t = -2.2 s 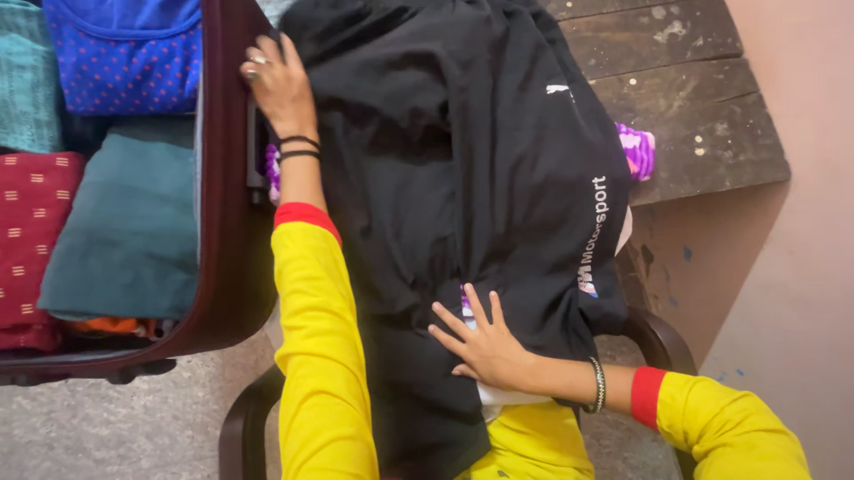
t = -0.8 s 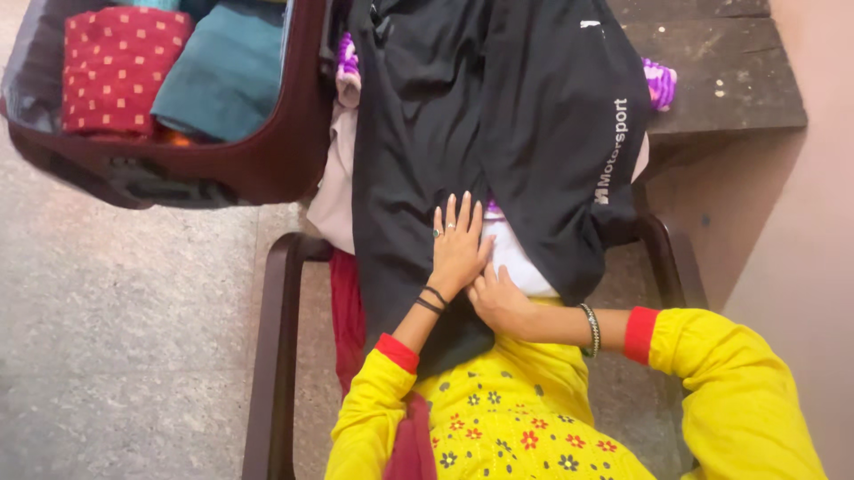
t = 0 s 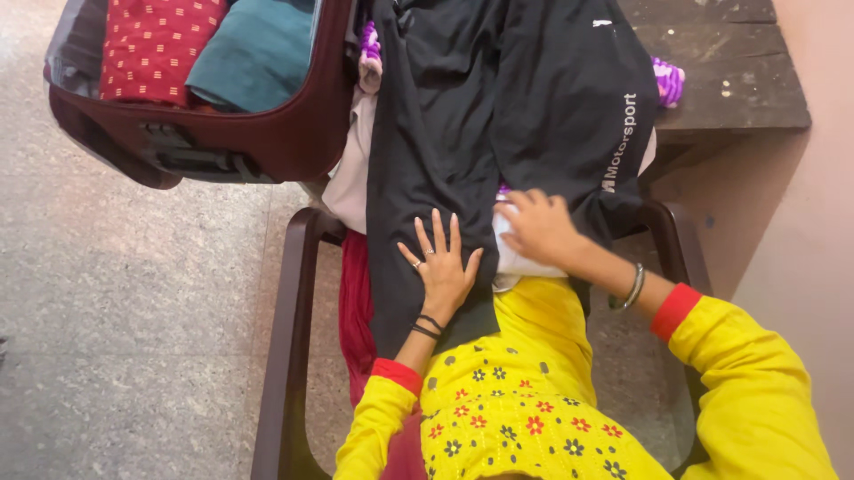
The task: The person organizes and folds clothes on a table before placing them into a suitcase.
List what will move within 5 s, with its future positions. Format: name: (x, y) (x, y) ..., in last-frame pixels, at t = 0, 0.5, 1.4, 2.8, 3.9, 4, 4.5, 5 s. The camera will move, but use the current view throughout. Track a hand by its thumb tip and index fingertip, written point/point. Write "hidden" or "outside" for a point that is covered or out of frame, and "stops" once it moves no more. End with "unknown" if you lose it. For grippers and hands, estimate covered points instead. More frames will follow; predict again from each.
left hand: (480, 250)/(453, 215) (405, 261)/(381, 243) (370, 299)/(360, 289) (575, 264)/(569, 273) (512, 230)/(582, 216) (526, 234)/(584, 219) (590, 307)/(589, 257) (511, 119)/(511, 127)
right hand: (504, 240)/(499, 211) (490, 276)/(501, 246) (469, 339)/(451, 324) (598, 224)/(613, 194) (629, 288)/(587, 255) (615, 288)/(592, 250) (727, 258)/(705, 254) (642, 148)/(614, 153)

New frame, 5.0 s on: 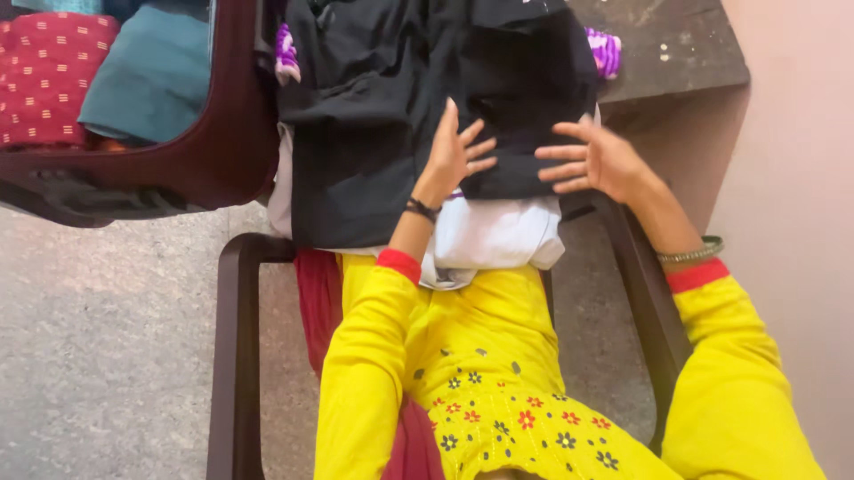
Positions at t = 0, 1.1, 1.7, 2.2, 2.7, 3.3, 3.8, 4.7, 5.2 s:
black track pants: (443, 87) (431, 93) (440, 98) (440, 100) (440, 100) (440, 100) (442, 102) (437, 143) (446, 139)
white shirt: (491, 235) (491, 235) (491, 235) (491, 235) (491, 235) (491, 235) (448, 244) (479, 289) (480, 314)
purple and white patterned garment: (603, 53) (603, 53) (603, 53) (603, 53) (603, 53) (603, 53) (603, 53) (607, 122) (603, 117)
left hand: (451, 104)/(456, 111) (456, 222)/(434, 175) (429, 252)/(424, 210) (431, 214)/(399, 183) (439, 226)/(405, 188) (440, 227)/(406, 188) (395, 249)/(402, 198) (399, 298)/(399, 262) (429, 226)/(403, 196)
right hand: (587, 118)/(561, 126) (530, 218)/(521, 184) (522, 199)/(505, 185) (500, 231)/(493, 179) (498, 243)/(496, 193) (501, 257)/(496, 196) (508, 228)/(489, 200) (532, 261)/(508, 249) (509, 260)/(495, 220)

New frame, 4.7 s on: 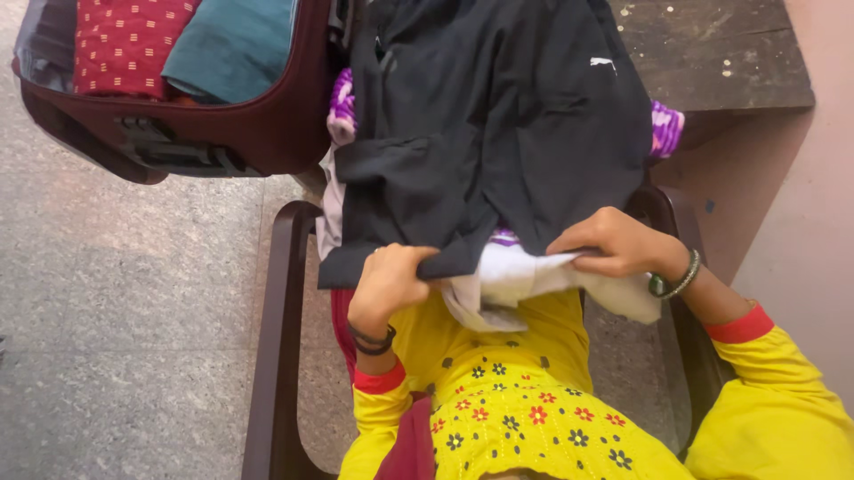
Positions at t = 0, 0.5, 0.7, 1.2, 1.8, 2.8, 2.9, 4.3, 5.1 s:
dark teal shirt: (233, 51) (233, 51) (233, 51) (233, 51) (233, 51) (233, 51) (233, 51) (233, 51) (251, 26)
white shirt: (520, 280) (510, 316) stops
left hand: (433, 282)/(436, 248) (466, 217)/(444, 185) (459, 219)/(444, 195) (431, 168)/(410, 140) (447, 139)/(436, 104) (440, 164)/(430, 141) (443, 167)/(433, 145) (319, 65)/(322, 60) (257, 62)/(167, 38)
right hand: (572, 261)/(548, 247) (542, 260)/(531, 219) (539, 249)/(535, 217) (535, 240)/(531, 219) (537, 237)/(533, 217) (531, 245)/(525, 203) (530, 246)/(523, 201) (528, 261)/(516, 212) (531, 264)/(519, 217)

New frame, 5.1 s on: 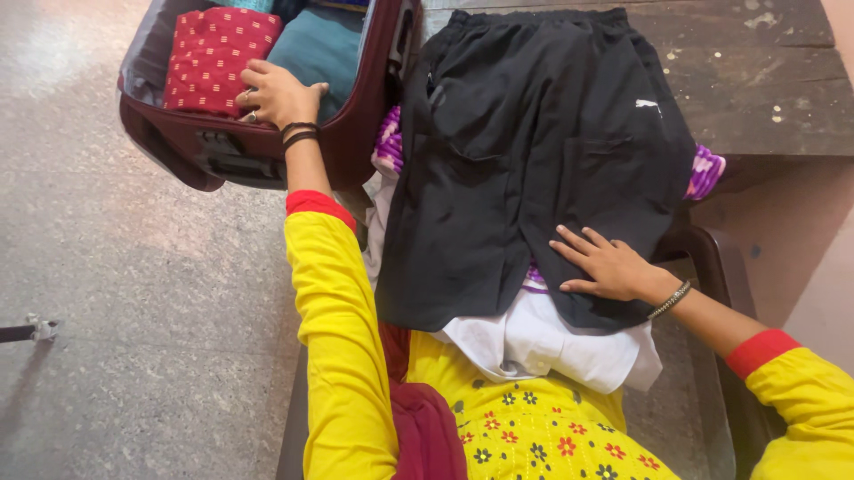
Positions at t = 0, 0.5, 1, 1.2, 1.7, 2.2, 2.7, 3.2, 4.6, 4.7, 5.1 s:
dark teal shirt: (320, 56) (323, 56) (323, 61) (323, 62) (305, 25) (399, 72) (457, 203) (498, 208) (467, 186) (467, 186) (480, 195)
left hand: (322, 87)/(249, 65) (314, 74)/(274, 48) (322, 72)/(295, 69) (304, 69)/(290, 62) outside (331, 37)/(326, 16) (416, 190)/(409, 178) (451, 245)/(430, 229) (479, 284)/(487, 218) (476, 284)/(489, 222) (449, 290)/(462, 244)
right hand: (564, 289)/(554, 242) (565, 290)/(555, 243) (566, 292)/(555, 245) (566, 293)/(555, 245) (568, 291)/(557, 245) (540, 208)/(505, 203) (502, 185)/(475, 182) (529, 197)/(515, 185) (485, 230)/(489, 195) (497, 230)/(492, 200) (537, 225)/(522, 199)

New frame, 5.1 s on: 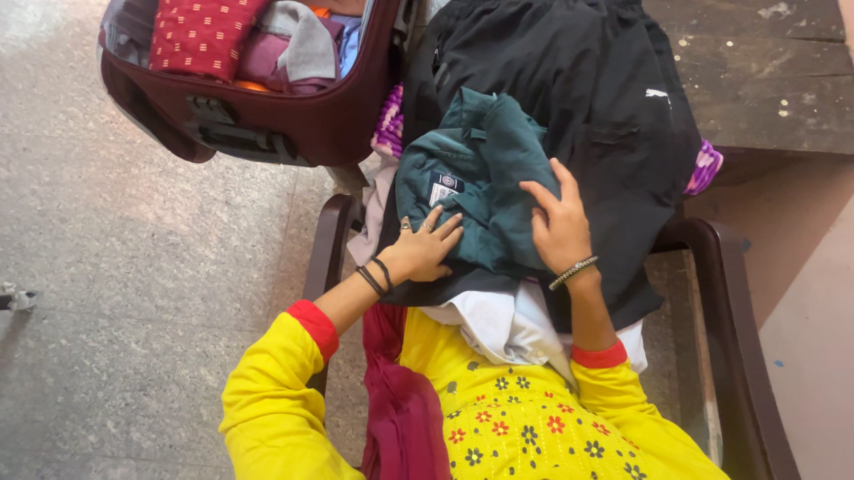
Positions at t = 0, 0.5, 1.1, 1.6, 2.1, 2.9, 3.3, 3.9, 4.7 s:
dark teal shirt: (480, 180) (501, 186) (512, 186) (509, 183) (511, 185) (510, 184) (531, 182) (547, 183) (540, 182)
left hand: (444, 276)/(460, 230) (442, 274)/(460, 230) (439, 272)/(457, 228) (438, 270)/(458, 227) (438, 270)/(458, 227) (438, 270)/(458, 227) (439, 266)/(459, 224) (439, 198)/(406, 164) (448, 199)/(420, 153)
right hand: (538, 212)/(524, 185) (566, 212)/(585, 189) (572, 207)/(582, 184) (515, 228)/(511, 198) (518, 223)/(516, 195) (542, 220)/(528, 191) (651, 211)/(646, 171) (646, 211)/(665, 185) (620, 211)/(634, 187)

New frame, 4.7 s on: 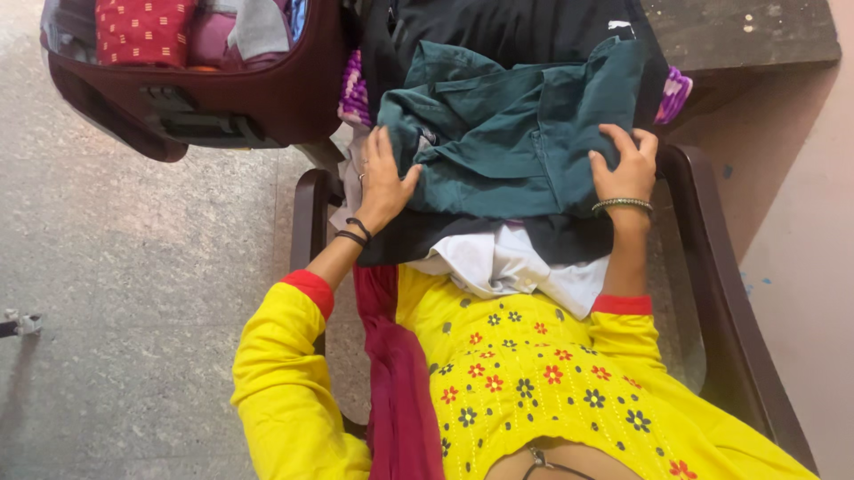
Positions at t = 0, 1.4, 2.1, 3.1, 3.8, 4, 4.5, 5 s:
dark teal shirt: (510, 136) (462, 154) (460, 151) (456, 153) (518, 155) (520, 155) (515, 156) (511, 154)
left hand: (420, 166)/(384, 122) (361, 172)/(335, 107) (384, 211)/(374, 172) stops
right hand: (593, 156)/(604, 128) (568, 152)/(573, 127) (466, 192)/(464, 154) (558, 148)/(539, 123) (739, 157)/(731, 116) (757, 171)/(770, 146) (635, 182)/(687, 130) (664, 172)/(681, 144)

